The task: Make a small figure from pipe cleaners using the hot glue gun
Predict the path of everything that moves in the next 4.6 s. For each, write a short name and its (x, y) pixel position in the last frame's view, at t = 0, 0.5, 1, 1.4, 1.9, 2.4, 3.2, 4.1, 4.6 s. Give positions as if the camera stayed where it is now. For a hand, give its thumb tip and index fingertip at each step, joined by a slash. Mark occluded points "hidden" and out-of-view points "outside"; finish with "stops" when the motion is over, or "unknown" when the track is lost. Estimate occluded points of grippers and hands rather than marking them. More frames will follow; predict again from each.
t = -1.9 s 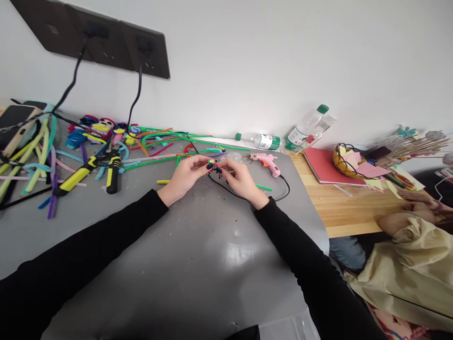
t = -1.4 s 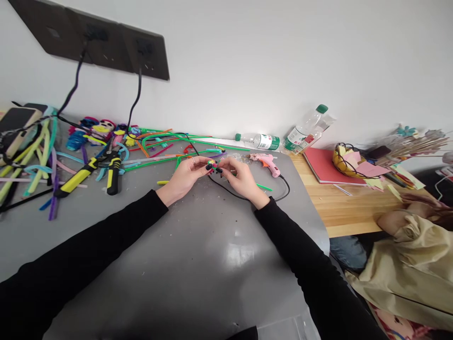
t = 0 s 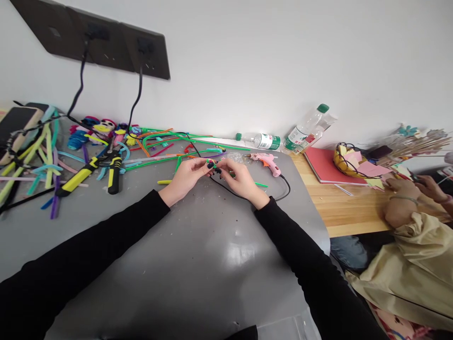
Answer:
left hand: (216, 164)/(215, 166) (214, 161)/(215, 163) (214, 160)/(216, 167) (216, 166)/(209, 163) (217, 169)/(213, 162) (217, 168)/(214, 162) (214, 165)/(210, 155) (217, 164)/(216, 165) (216, 165)/(212, 160)

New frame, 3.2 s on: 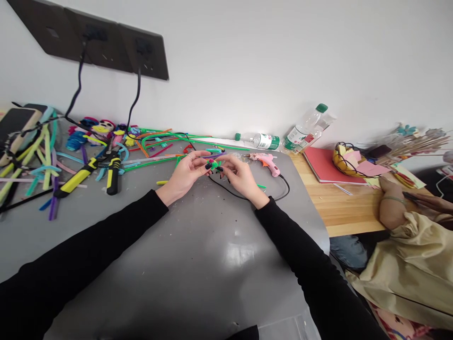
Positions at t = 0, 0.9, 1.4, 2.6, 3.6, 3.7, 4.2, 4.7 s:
left hand: (213, 165)/(209, 156) (216, 164)/(215, 165) (215, 166)/(211, 160) (214, 163)/(209, 162) (213, 165)/(207, 158) (214, 164)/(207, 158) (214, 165)/(210, 159) (215, 166)/(212, 160)

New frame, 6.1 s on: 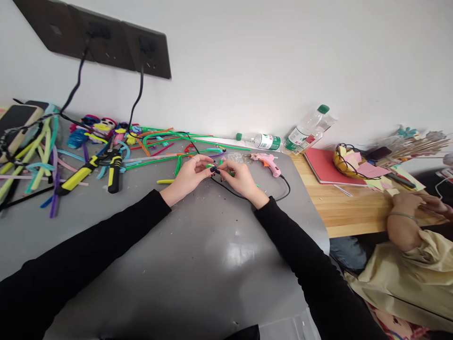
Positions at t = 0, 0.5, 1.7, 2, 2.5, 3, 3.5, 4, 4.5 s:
right hand: (218, 170)/(219, 173) (219, 167)/(220, 168) (218, 170)/(218, 175) (219, 167)/(221, 173) (221, 164)/(222, 156) (221, 164)/(221, 162) (216, 169)/(217, 165) (222, 166)/(214, 164) (221, 167)/(215, 168)

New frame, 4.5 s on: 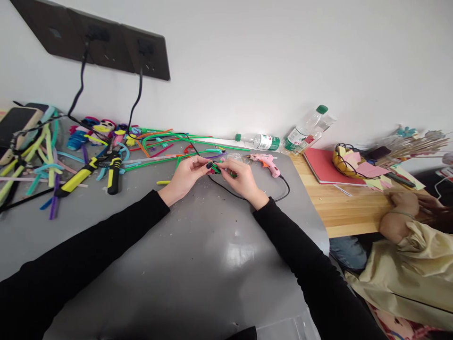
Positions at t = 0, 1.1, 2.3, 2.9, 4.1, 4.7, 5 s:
right hand: (220, 168)/(214, 169) (220, 166)/(213, 166) (221, 166)/(219, 169) (222, 167)/(218, 169) (221, 167)/(216, 160) (221, 168)/(215, 169) (224, 166)/(218, 162)

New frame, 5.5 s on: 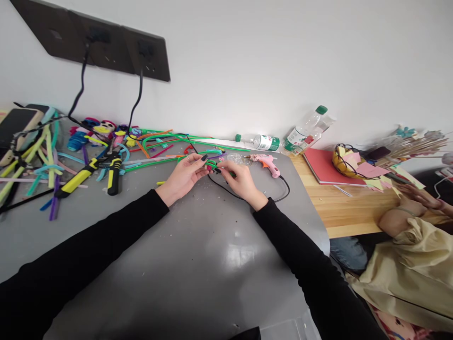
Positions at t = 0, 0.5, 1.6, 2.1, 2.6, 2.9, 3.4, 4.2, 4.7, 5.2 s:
left hand: (209, 158)/(201, 160) (211, 161)/(207, 159) (209, 159)/(210, 158) (209, 159)/(211, 156) (210, 161)/(212, 156) (211, 162)/(209, 159) (214, 166)/(213, 164) (214, 164)/(214, 162) (217, 171)/(215, 164) (216, 169)/(214, 163)

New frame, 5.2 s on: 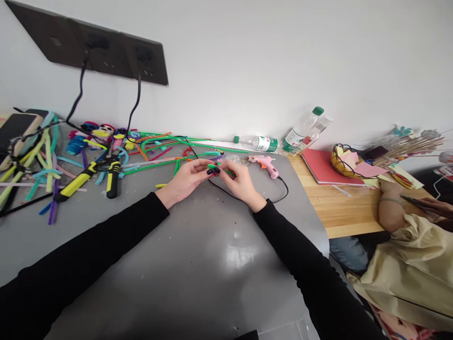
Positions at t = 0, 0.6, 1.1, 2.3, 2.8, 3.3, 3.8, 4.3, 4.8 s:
left hand: (214, 171)/(212, 164) (209, 162)/(210, 165) (213, 167)/(212, 165) (212, 166)/(211, 163) (210, 163)/(210, 163) (210, 165)/(206, 165) (214, 166)/(210, 167) (214, 168)/(212, 164) (210, 166)/(207, 159)

